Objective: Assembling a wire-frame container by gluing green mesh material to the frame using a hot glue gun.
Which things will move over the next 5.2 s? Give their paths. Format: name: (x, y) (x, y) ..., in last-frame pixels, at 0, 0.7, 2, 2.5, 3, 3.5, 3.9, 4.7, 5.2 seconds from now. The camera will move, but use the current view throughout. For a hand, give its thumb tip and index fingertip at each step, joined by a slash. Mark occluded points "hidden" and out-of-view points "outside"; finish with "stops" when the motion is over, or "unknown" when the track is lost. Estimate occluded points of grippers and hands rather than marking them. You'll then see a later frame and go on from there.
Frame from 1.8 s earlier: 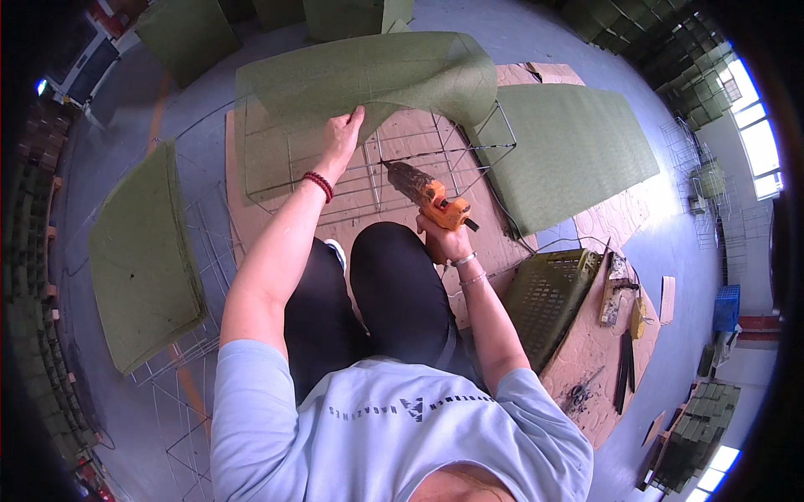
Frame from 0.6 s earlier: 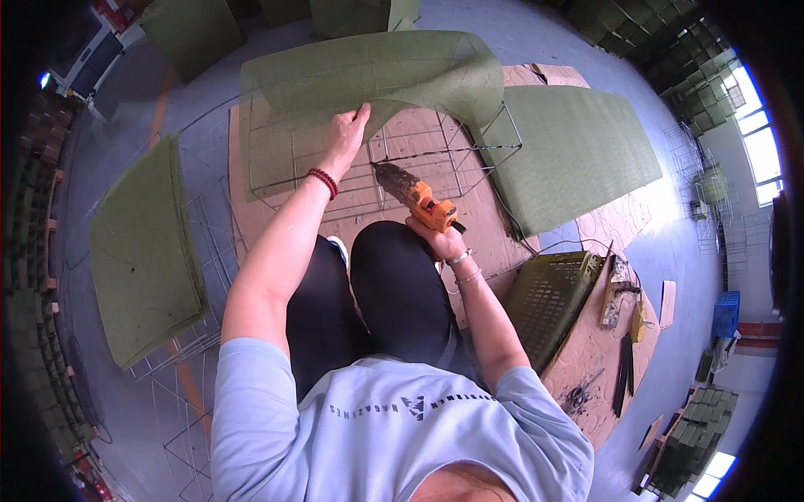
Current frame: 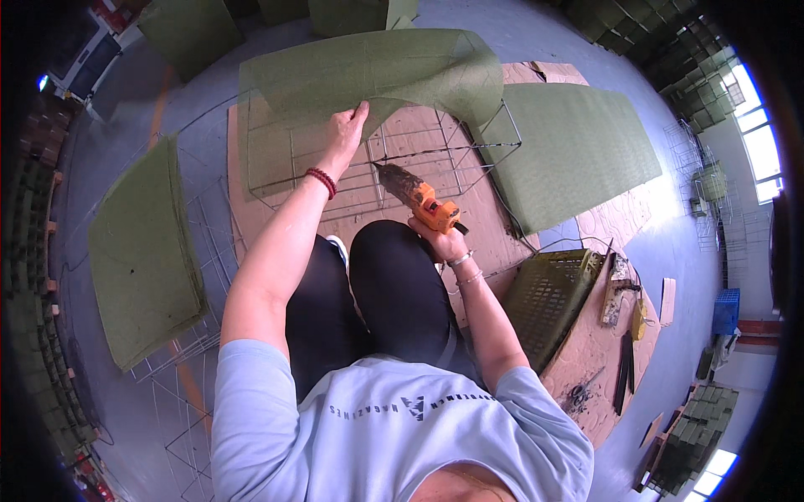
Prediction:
orange hot glue gun: (423, 200) (420, 199) (584, 266) (613, 321) stops
green mesh sheet: (368, 74) (372, 75) (390, 79) (400, 77) (378, 72) (388, 66) (386, 92) stops
left hand: (368, 102)/(354, 130) (368, 104)/(353, 130) (361, 107)/(357, 128) (349, 105)/(346, 110) (352, 103)/(356, 120) (358, 107)/(352, 128) (375, 132)/(376, 127) (371, 161)/(373, 159) (372, 165)/(373, 163)
right hand: (411, 226)/(415, 218) (408, 229)/(414, 219) (575, 266)/(575, 256) (621, 326)/(616, 316) (601, 273)/(586, 282) (467, 80)/(444, 87) (523, 133)/(524, 136) (518, 155)/(518, 155) (519, 155)/(518, 157)

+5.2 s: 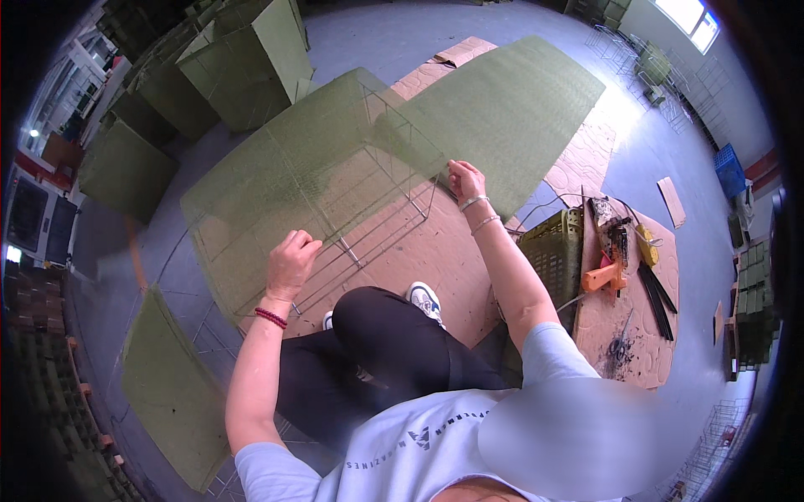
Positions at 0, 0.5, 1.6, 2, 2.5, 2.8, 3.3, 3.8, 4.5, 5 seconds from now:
left hand: (317, 249)/(317, 248) (317, 251)/(317, 249) (317, 258)/(318, 258) (318, 258)/(318, 260) (319, 259)/(318, 260) (321, 259)/(321, 257) (328, 261)/(323, 253) (330, 241)/(313, 206) (367, 221)/(348, 188) (373, 218)/(357, 186)
right hand: (450, 161)/(451, 163) (449, 162)/(451, 163) (450, 162)/(452, 164) (449, 162)/(450, 164) (397, 184)/(395, 159) (352, 236)/(341, 203) (337, 252)/(324, 218) (359, 223)/(361, 180) (388, 189)/(395, 154) (369, 210)/(367, 175)

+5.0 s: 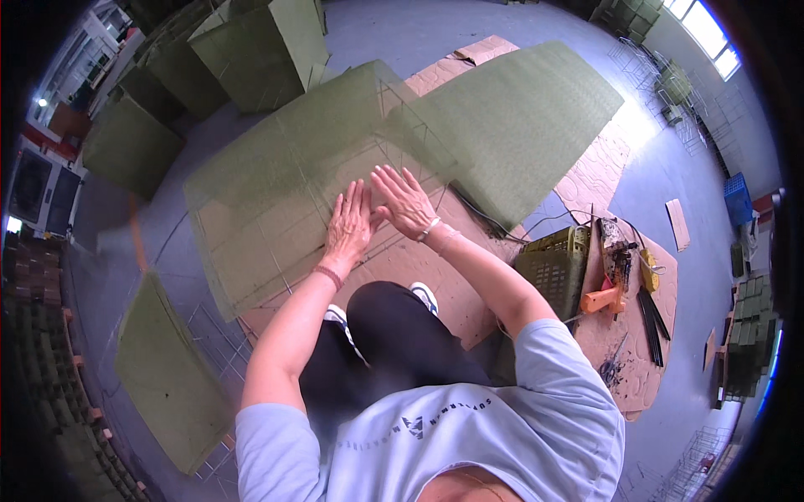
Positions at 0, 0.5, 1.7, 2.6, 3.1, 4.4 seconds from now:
left hand: (380, 219)/(366, 185) (380, 219)/(361, 183) (369, 219)/(354, 185) (363, 223)/(352, 193) (361, 213)/(339, 183) (228, 289)/(229, 286)
right hand: (377, 211)/(377, 175) (414, 176)/(423, 140) (363, 218)/(360, 177) (417, 181)/(416, 146) (353, 218)/(349, 178) (602, 287)/(604, 299)

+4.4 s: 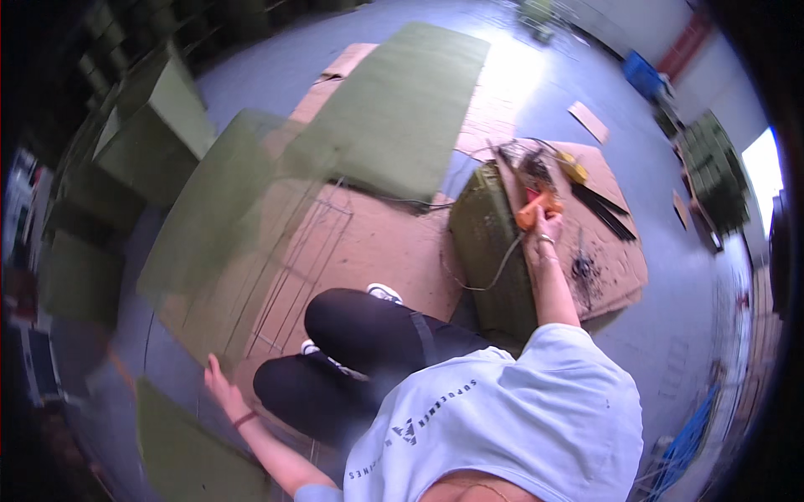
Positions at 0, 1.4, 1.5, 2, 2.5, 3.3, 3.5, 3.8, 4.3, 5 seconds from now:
orange hot glue gun: (540, 195) (358, 213) (350, 233) (355, 223) (354, 130) (339, 239) (334, 248) (324, 283) (310, 322) (296, 329)
wire container frame: (261, 254) (269, 244) (269, 244) (273, 229) stops
left hand: (209, 357)/(211, 357) (233, 350)/(238, 354) (233, 349)/(238, 353) (239, 324)/(246, 332) (251, 328)/(246, 335) (256, 337)/(256, 338) (257, 337)/(257, 340) (248, 344)/(215, 329) (238, 329)/(237, 324) (233, 325)/(234, 319)
right hand: (537, 204)/(547, 214) (363, 243)/(377, 230) (360, 263)/(370, 249) (362, 255)/(364, 241) (370, 143)/(360, 127) (351, 234)/(343, 238) (345, 244)/(339, 249) (346, 296)/(330, 286) (334, 336)/(325, 332) (316, 339)/(312, 335)

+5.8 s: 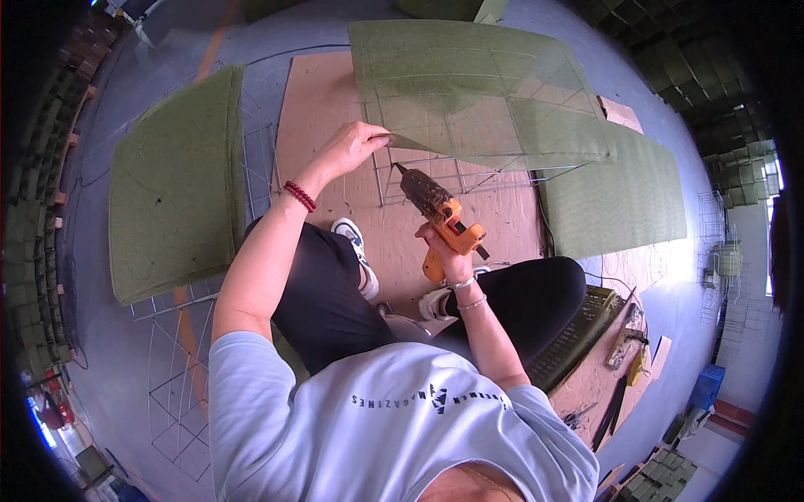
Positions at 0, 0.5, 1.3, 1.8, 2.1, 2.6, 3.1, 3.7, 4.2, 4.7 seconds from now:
orange hot glue gun: (443, 215) (450, 216) (456, 216) (453, 215) (447, 215) (470, 217) (477, 218) (486, 217) (499, 215) (515, 216)
left hand: (385, 140)/(387, 136) (386, 141)/(385, 138) (385, 141)/(386, 138) (386, 140)/(387, 139) (385, 139)/(386, 136) (383, 133)/(385, 136) (384, 134)/(387, 137) (383, 131)/(384, 135) (383, 126)/(385, 132) (385, 119)/(383, 130)
right hand: (427, 233)/(426, 227) (435, 231)/(433, 225) (439, 234)/(436, 234) (436, 233)/(434, 232) (429, 235)/(427, 232) (451, 230)/(447, 236) (461, 229)/(456, 234) (464, 227)/(468, 222) (480, 223)/(481, 221) (497, 218)/(496, 218)

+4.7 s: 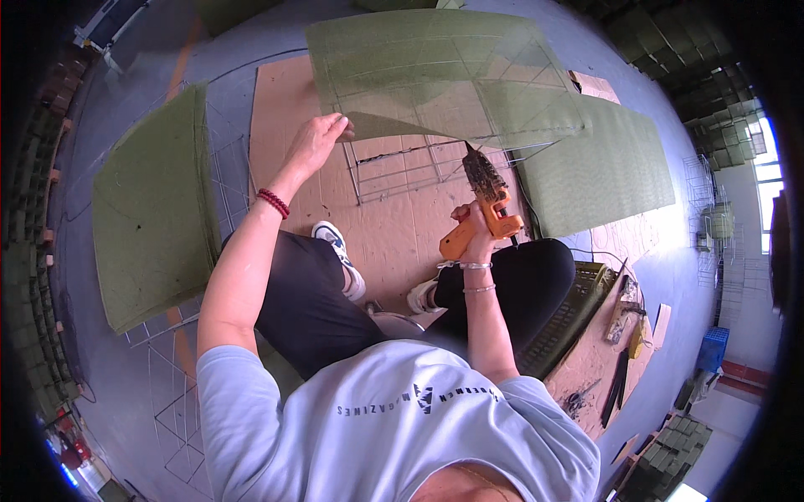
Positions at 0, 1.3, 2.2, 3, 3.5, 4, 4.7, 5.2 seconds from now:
orange hot glue gun: (491, 200) (481, 202) (455, 204) (433, 217) (435, 227) (441, 223) (429, 213) (423, 205)
left hand: (346, 118)/(346, 129) (344, 118)/(346, 128) (346, 118)/(347, 129) (346, 155)/(353, 150) (328, 170)/(340, 167) (347, 155)/(335, 161) stops
right hand: (473, 204)/(472, 204) (463, 209)/(464, 208) (438, 217)/(437, 218) (421, 235)/(421, 232) (427, 250)/(419, 242) (441, 241)/(424, 229) (436, 222)/(409, 220) (433, 210)/(410, 209)

